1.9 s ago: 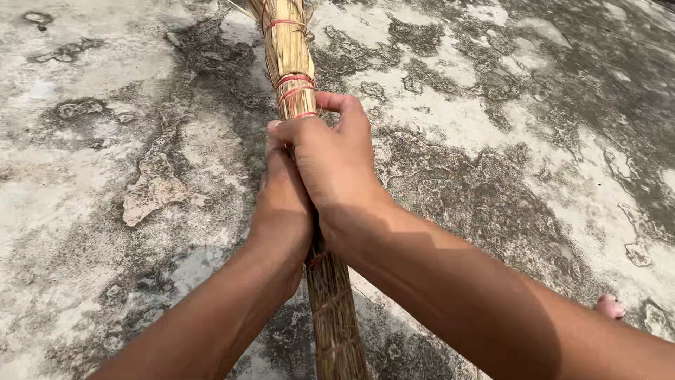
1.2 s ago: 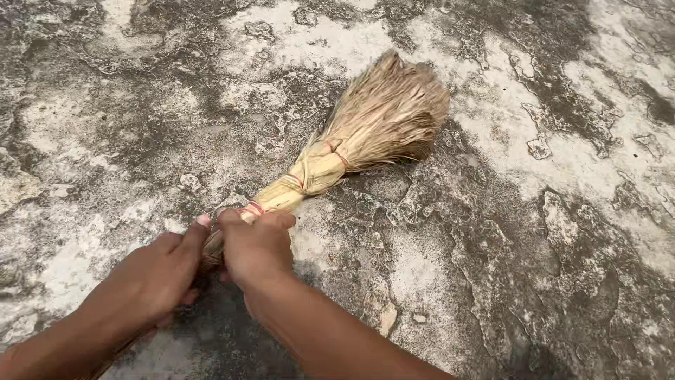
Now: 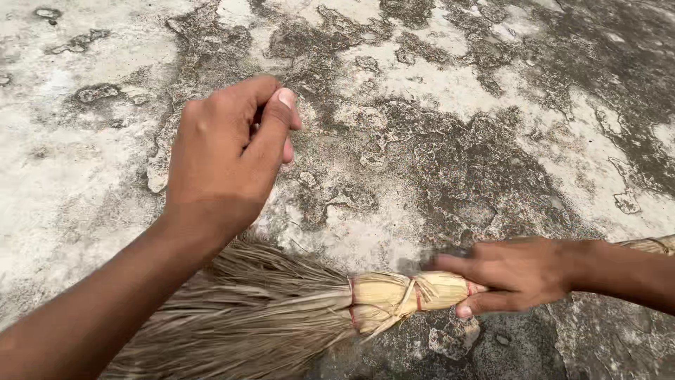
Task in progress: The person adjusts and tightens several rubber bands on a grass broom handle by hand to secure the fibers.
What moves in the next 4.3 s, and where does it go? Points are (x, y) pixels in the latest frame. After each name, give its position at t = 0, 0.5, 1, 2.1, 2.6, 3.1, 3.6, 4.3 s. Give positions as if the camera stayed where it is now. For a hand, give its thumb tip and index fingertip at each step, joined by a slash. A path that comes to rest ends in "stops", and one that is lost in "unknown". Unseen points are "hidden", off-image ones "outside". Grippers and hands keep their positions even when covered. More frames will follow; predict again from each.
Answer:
grass broom with red bands: (469, 289) (332, 152) (175, 248) (124, 207) (380, 140) (590, 274) (516, 140) outside
left hand: (284, 92)/(297, 133) (216, 135)/(230, 165) (13, 216)/(62, 229) outside (265, 145)/(268, 126) (543, 250)/(518, 287) (560, 183)/(555, 185) outside/(648, 238)
right hand: (464, 302)/(434, 265) (309, 159)/(336, 156) (189, 261)/(142, 238) (139, 220)/(114, 186) (390, 157)/(360, 130) (530, 255)/(517, 265) (493, 160)/(482, 161) outside

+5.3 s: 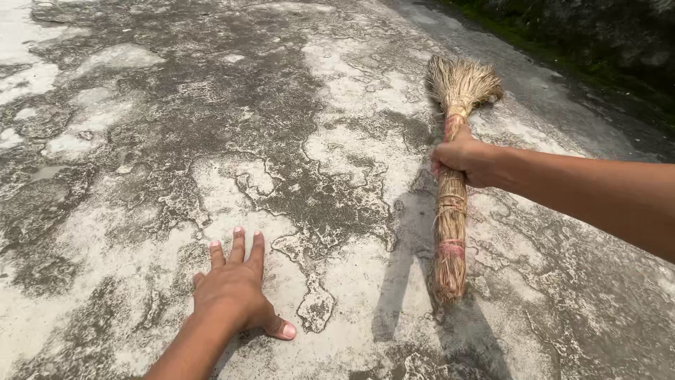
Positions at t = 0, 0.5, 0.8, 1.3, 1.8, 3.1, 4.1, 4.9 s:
grass broom with red bands: (454, 142) outside outside outside hidden hidden hidden outside
left hand: (298, 334)/(258, 234) outside outside outside unknown
right hand: (434, 160)/(442, 147) outside/(27, 367) outside outside unknown

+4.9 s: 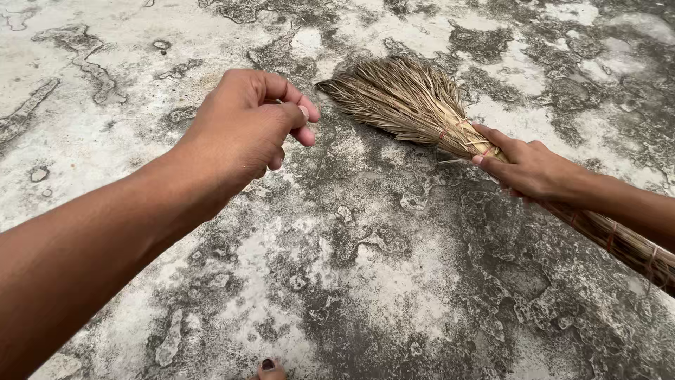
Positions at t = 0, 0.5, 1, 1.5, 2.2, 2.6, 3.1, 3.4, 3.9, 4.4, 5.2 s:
grass broom with red bands: (496, 160) (207, 272) (233, 161) (109, 140) (339, 168) (423, 178) (409, 176) (331, 109) (356, 131) (312, 141) (242, 103)
left hand: (298, 120)/(310, 122) (238, 59)/(258, 64) (182, 34)/(202, 42) (132, 41)/(151, 46) (332, 125)/(329, 118) (413, 159)/(407, 150) (366, 198)/(362, 217) (317, 152)/(326, 168) (328, 162)/(336, 178) (260, 29)/outside (121, 83)/(101, 30)
right hand: (470, 157)/(478, 125) (203, 312)/(160, 302) (250, 171)/(242, 161) (130, 157)/(141, 161) (338, 177)/(333, 148) (400, 180)/(427, 165) (386, 178)/(434, 190) (316, 116)/(350, 99) (340, 143)/(390, 133) (292, 150)/(299, 127) (241, 123)/(233, 88)

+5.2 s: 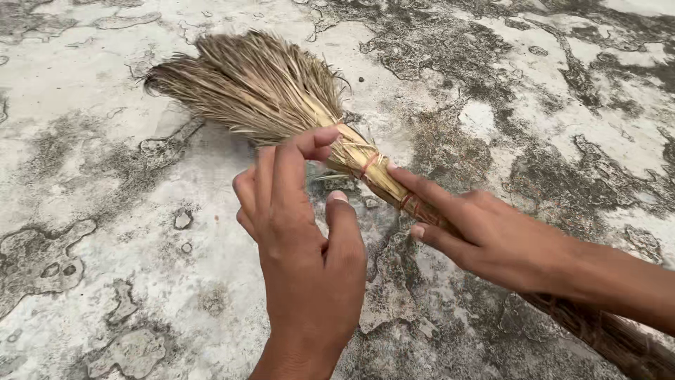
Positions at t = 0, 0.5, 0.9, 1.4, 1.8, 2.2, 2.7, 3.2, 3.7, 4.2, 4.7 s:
grass broom with red bands: (411, 204) (306, 275) (519, 137) (646, 241) (591, 151) (343, 223) (516, 140) (672, 227) outside (645, 302) (493, 186)
left hand: (337, 205)/(335, 144) (370, 306)/(354, 238) outside/(397, 332) (493, 247)/(473, 204) (351, 320)/(328, 232) (357, 339)/(323, 232) (346, 324)/(323, 228) (451, 186)/(450, 159) outside (627, 306)/(605, 279) (486, 208)/(471, 206)
right hand: (411, 233)/(398, 179) (343, 298)/(344, 289) (525, 144)/(482, 116) (650, 261)/(596, 250) (596, 170)/(562, 131) (377, 234)/(331, 238) (523, 155)/(500, 123) outside/(654, 228) outside outside/(666, 326) outside

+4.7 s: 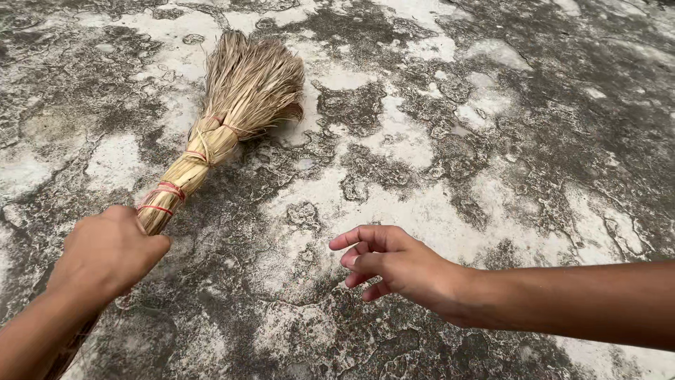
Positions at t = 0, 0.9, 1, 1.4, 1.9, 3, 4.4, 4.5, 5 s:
grass broom with red bands: (156, 211) (118, 193) (76, 190) (278, 210) (91, 200) (266, 174) outside outside outside
left hand: (158, 242)/(139, 250) (129, 226)/(114, 237) (107, 212)/(72, 242) (282, 205)/(263, 243) (87, 195)/(115, 229) outside/(29, 377) outside outside outside
right hand: (353, 263)/(335, 253) (318, 264)/(303, 261) (315, 254)/(301, 252) (318, 184)/(315, 200) (250, 158)/(249, 180) (202, 187)/(231, 171) outside outside outside

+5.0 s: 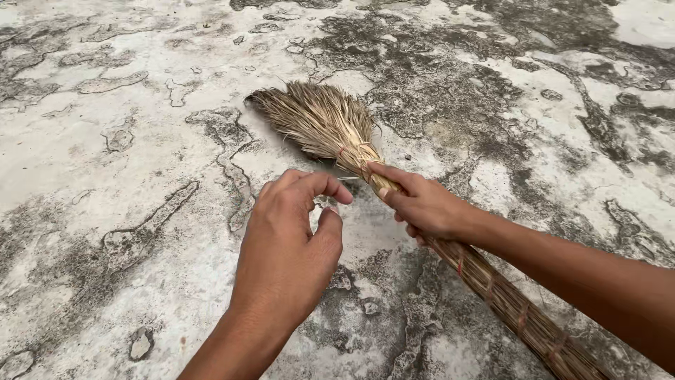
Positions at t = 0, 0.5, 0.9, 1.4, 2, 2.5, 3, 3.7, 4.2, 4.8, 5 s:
grass broom with red bands: (395, 195) outside outside (624, 275) outside (523, 181) (631, 271) (516, 196) (411, 249) (368, 198) (331, 260)
left hand: (326, 214)/(337, 205) (482, 259)/(469, 257) (661, 261)/(641, 259) (483, 185)/(476, 186) (445, 225)/(436, 168) (414, 169)/(397, 143) (432, 126)/(428, 77) (460, 101)/(449, 65) (468, 86)/(448, 60) (374, 124)/(354, 88) (358, 130)/(338, 95)
right hand: (376, 191)/(370, 164) outside/(664, 326) outside (604, 284)/(649, 236) outside (520, 200)/(509, 149) (643, 277)/(592, 262) (498, 209)/(465, 195) (415, 261)/(397, 259) (365, 214)/(372, 223) (317, 300)/(313, 295)

